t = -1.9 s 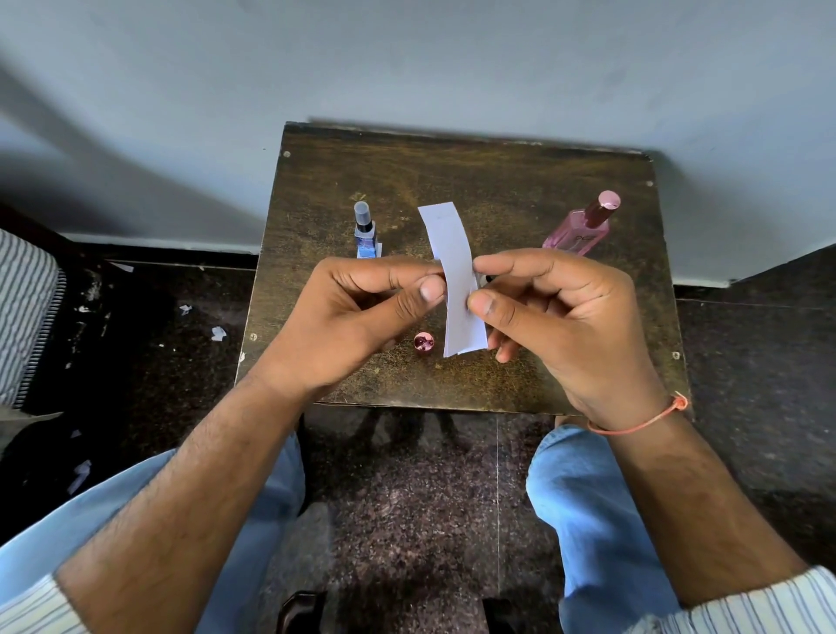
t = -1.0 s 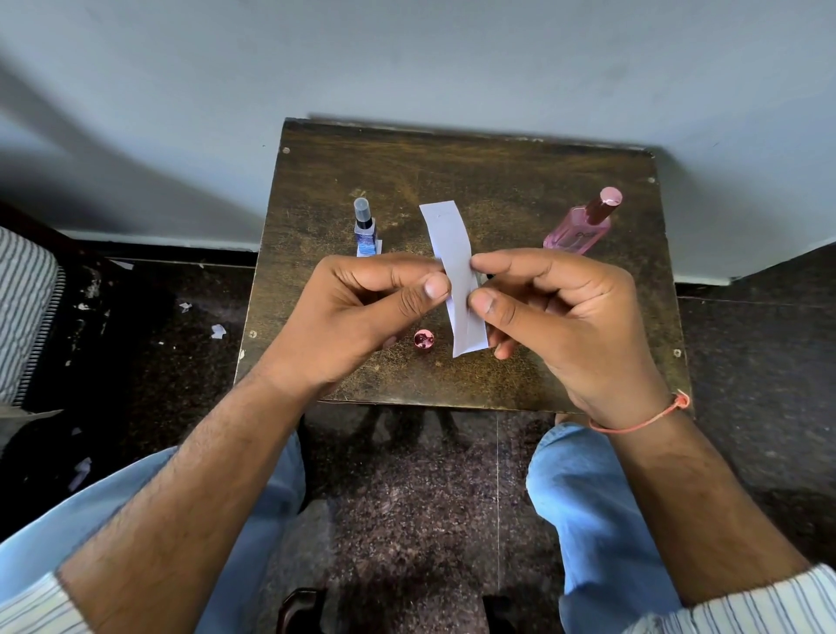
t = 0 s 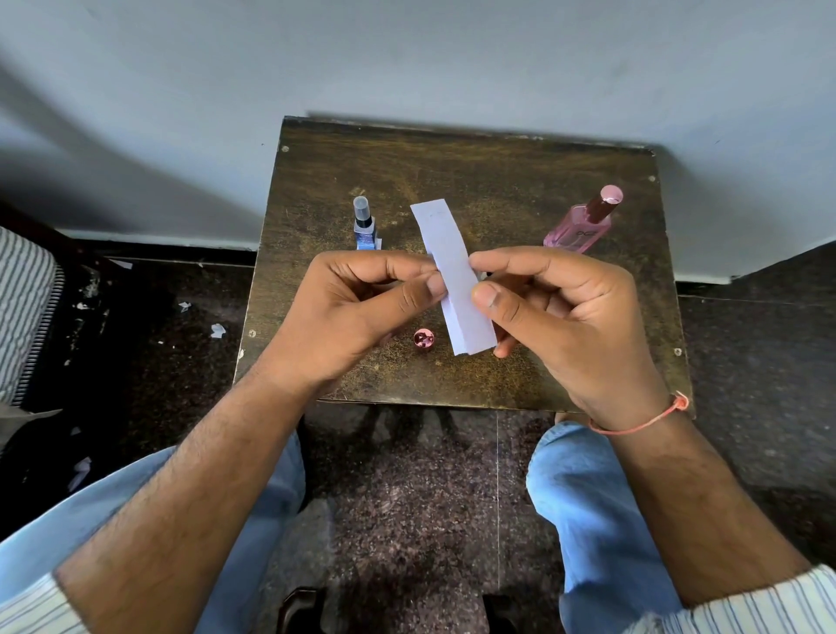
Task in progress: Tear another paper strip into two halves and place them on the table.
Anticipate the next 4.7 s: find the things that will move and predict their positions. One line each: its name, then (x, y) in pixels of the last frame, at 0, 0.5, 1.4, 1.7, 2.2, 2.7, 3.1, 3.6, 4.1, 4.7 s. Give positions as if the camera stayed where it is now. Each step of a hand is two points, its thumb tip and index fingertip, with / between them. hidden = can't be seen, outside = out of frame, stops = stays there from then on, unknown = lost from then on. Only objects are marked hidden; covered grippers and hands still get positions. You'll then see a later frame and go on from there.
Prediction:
stapled stack of white paper strips: (451, 278) (433, 283) (433, 288) (433, 279) (429, 289) (436, 268) (436, 261) (427, 264) hidden hidden
single white paper strip: (457, 276) (449, 281) (454, 297) (455, 287) (450, 272) (454, 270) (456, 266) (448, 273) (444, 292) (423, 313)
left hand: (437, 287)/(446, 276) (434, 295)/(432, 291) (436, 301)/(418, 297) (429, 290)/(419, 279) (425, 287)/(444, 280) (426, 282)/(448, 269) (427, 280)/(445, 248) (425, 276)/(427, 280) (439, 302)/(414, 292) (409, 268)/(425, 246)
right hand: (482, 293)/(483, 261) (438, 343)/(466, 248) (461, 300)/(477, 226) (467, 294)/(467, 256) (476, 281)/(472, 251) (472, 288)/(476, 239) (473, 287)/(474, 238) (473, 281)/(473, 240) (465, 288)/(477, 229) (430, 298)/(449, 267)

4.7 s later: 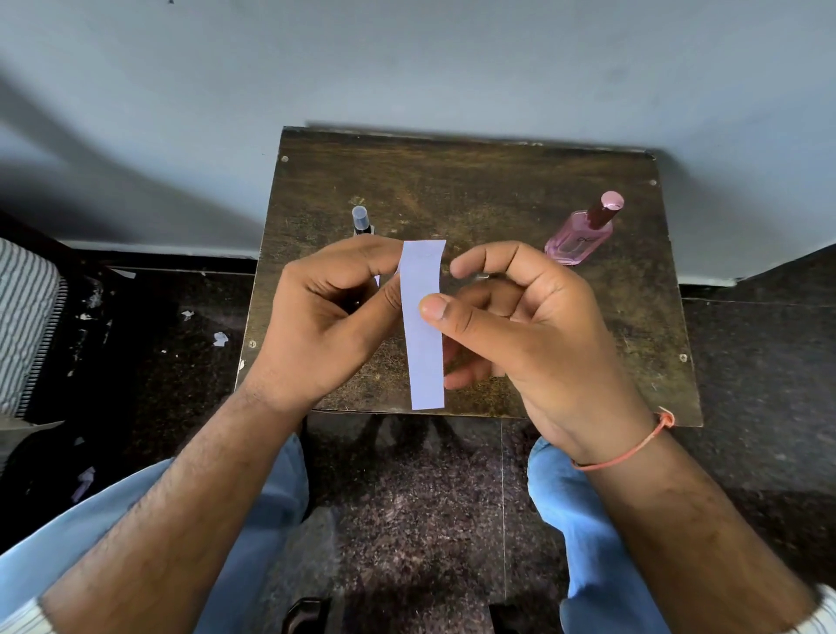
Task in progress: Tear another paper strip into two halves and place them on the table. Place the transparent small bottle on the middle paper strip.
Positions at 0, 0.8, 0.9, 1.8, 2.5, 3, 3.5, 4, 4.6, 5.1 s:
stapled stack of white paper strips: hidden hidden hidden (366, 282) (411, 290) (630, 314) (680, 316) (643, 303) stops
single white paper strip: (423, 324) (438, 336) (444, 335) (435, 326) (449, 264) (407, 308) (439, 305) (434, 304) (439, 312) (442, 307)
small transparent spray bottle: (489, 297) (489, 297) (489, 297) (489, 297) (489, 297) (489, 297) (489, 297) (489, 297) (493, 301) (559, 291)
left hand: (409, 277)/(425, 255) (401, 264)/(413, 243) (400, 264)/(412, 242) (366, 245)/(396, 269) (399, 266)/(437, 267) (429, 311)/(429, 262) (439, 306)/(445, 241) (428, 304)/(433, 239) (442, 312)/(442, 243) (444, 312)/(441, 238)
right hand: (429, 309)/(449, 277) (413, 285)/(404, 307) (415, 286)/(406, 306) (444, 284)/(437, 291) (421, 293)/(424, 304) (617, 304)/(603, 319) (660, 295)/(656, 310) (673, 273)/(679, 278) (493, 307)/(495, 277) (567, 267)/(513, 270)

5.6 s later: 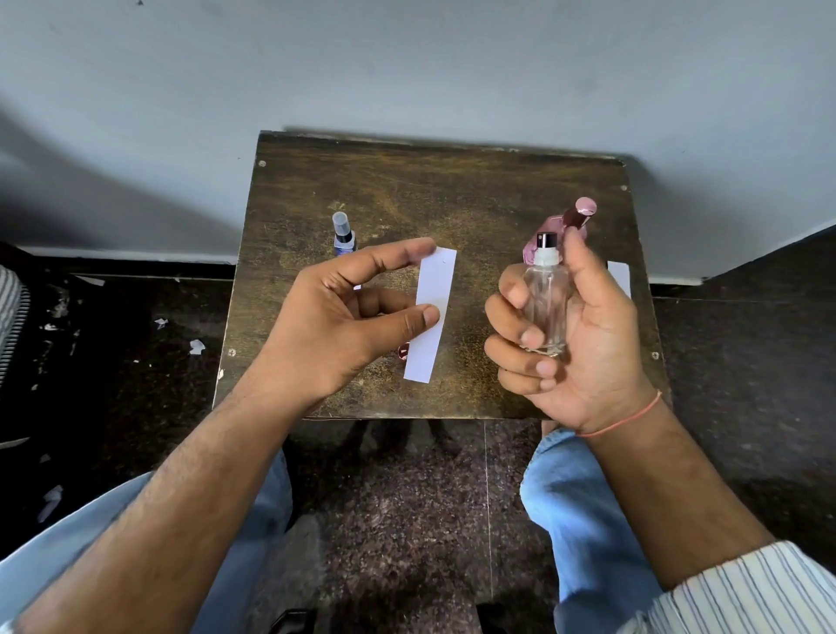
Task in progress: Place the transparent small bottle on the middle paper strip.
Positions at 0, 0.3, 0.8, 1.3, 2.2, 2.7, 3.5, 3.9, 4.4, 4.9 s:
single white paper strip: (430, 315) (439, 320) (455, 326) (453, 326) (453, 324) (449, 315) (457, 319) (454, 315) (453, 305) (450, 303)
small transparent spray bottle: (546, 301) (512, 320) (528, 308) (527, 306) (536, 306) (538, 301) (518, 308) (501, 295) (497, 283) (495, 281)
left hand: (430, 322)/(431, 248) (440, 326)/(438, 255) (450, 339)/(452, 266) (449, 338)/(450, 266) (449, 337)/(449, 263) (446, 325)/(439, 252) (405, 298)/(398, 255) (390, 317)/(393, 319) (405, 364)/(404, 322) (409, 368)/(411, 333)
right hand: (560, 232)/(517, 304) (518, 240)/(477, 325) (490, 266)/(509, 335) (488, 265)/(520, 338) (495, 268)/(519, 338) (476, 289)/(509, 319) (468, 298)/(475, 308) (459, 294)/(470, 306) (460, 286)/(464, 300) (458, 279)/(466, 289)

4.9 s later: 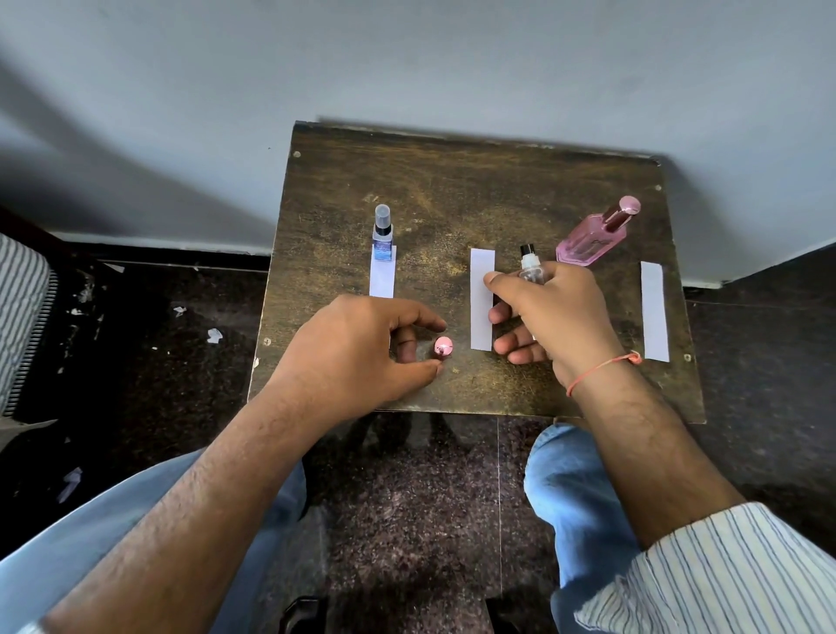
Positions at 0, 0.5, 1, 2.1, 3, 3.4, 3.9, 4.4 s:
small transparent spray bottle: (532, 278) (534, 294) (545, 298) (536, 309) (504, 243) (494, 240) stops
metallic pink bottle cap: (443, 346) (465, 311) (486, 272) (506, 276) (526, 212) (513, 211) (509, 216) (508, 217)
left hand: (445, 362)/(447, 327) (465, 328)/(459, 309) (478, 281)/(476, 273) (502, 299)/(498, 283) (468, 345)/(464, 307) (461, 343)/(457, 305) stops
right hand: (492, 275)/(498, 285) (494, 285)/(504, 287) (523, 315)/(529, 284) (515, 320)/(511, 293) (509, 251)/(518, 213) (503, 252)/(508, 208) (499, 251)/(506, 209) (496, 256)/(503, 206)

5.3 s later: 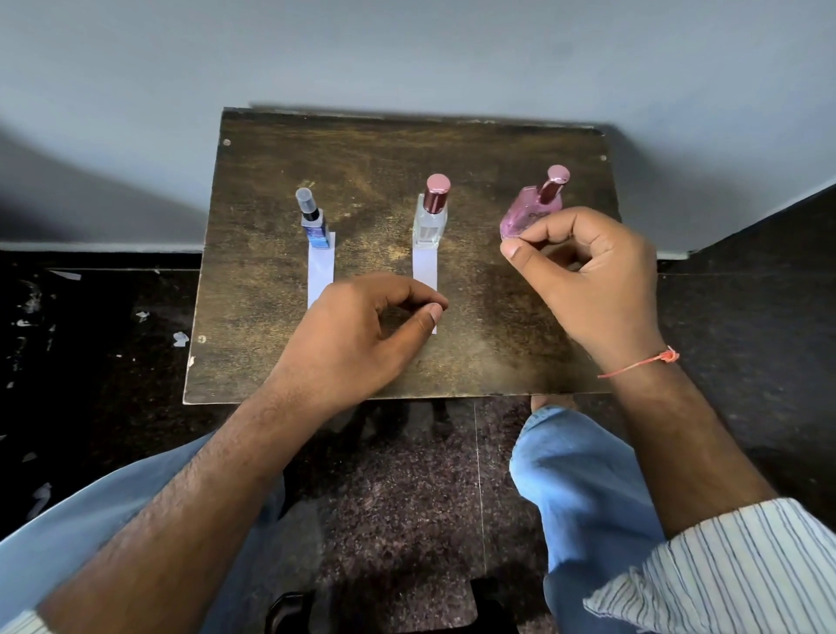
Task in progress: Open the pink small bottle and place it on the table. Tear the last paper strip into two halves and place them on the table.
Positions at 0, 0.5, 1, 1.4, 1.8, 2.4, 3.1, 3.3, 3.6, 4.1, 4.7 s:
stapled stack of white paper strips: (593, 278) (593, 278) (593, 278) (593, 278) (593, 278) (593, 278) hidden hidden hidden hidden (611, 280)
small pink perfume bottle: (528, 214) (528, 214) (531, 221) (512, 244) (457, 311) (436, 321) (485, 280) (484, 279) (488, 279) (493, 286) (493, 286)
metallic pink bottle cap: (553, 183) (553, 183) (553, 195) (532, 200) (445, 260) (402, 260) (389, 307) (387, 309) (393, 316) stops
left hand: (432, 312)/(441, 307) (433, 311)/(442, 306) (416, 306)/(426, 301) (415, 294)/(424, 282) (430, 286)/(439, 254) (395, 270)/(403, 256) (395, 323)/(394, 299) (392, 326)/(393, 300) (396, 333)/(396, 304) (423, 311)/(404, 266) (439, 285)/(431, 267)
right hand: (511, 242)/(523, 242) (519, 251)/(553, 173) (529, 230)/(539, 198) (516, 248)/(521, 213) (461, 307)/(455, 255) (436, 320)/(431, 269) (491, 288)/(490, 247) (494, 290)/(493, 251) (501, 292)/(501, 251) (515, 308)/(517, 239) (600, 278)/(637, 253)

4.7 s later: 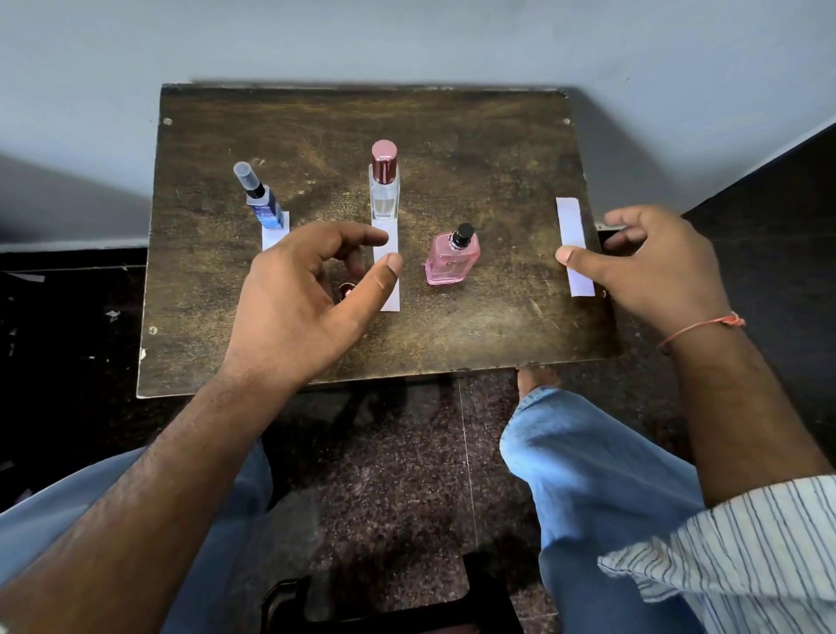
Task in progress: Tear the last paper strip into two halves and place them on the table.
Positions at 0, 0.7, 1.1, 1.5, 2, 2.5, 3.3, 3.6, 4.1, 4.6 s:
stapled stack of white paper strips: (575, 246) (513, 145) (353, 210) (343, 215) (334, 211) (331, 214) hidden hidden hidden hidden
single white paper strip: hidden hidden hidden hidden (375, 215) (374, 217) (355, 242) (356, 264) (363, 302) (369, 316)
left hand: (391, 258)/(384, 241) (378, 255)/(385, 252) (363, 255)/(388, 241) (361, 244)/(385, 248) (358, 244)/(380, 256) (352, 236)/(371, 236) (355, 254)/(351, 246) (339, 238)/(332, 204) (336, 240)/(343, 221) (337, 239)/(344, 221)
right hand: (564, 245)/(602, 218) (529, 184)/(562, 165) (411, 242)/(423, 209) (408, 238)/(408, 205) (406, 236)/(405, 194) (403, 235)/(400, 197) (372, 266)/(380, 209) (368, 278)/(373, 210) (351, 276)/(350, 283) (338, 270)/(336, 295)

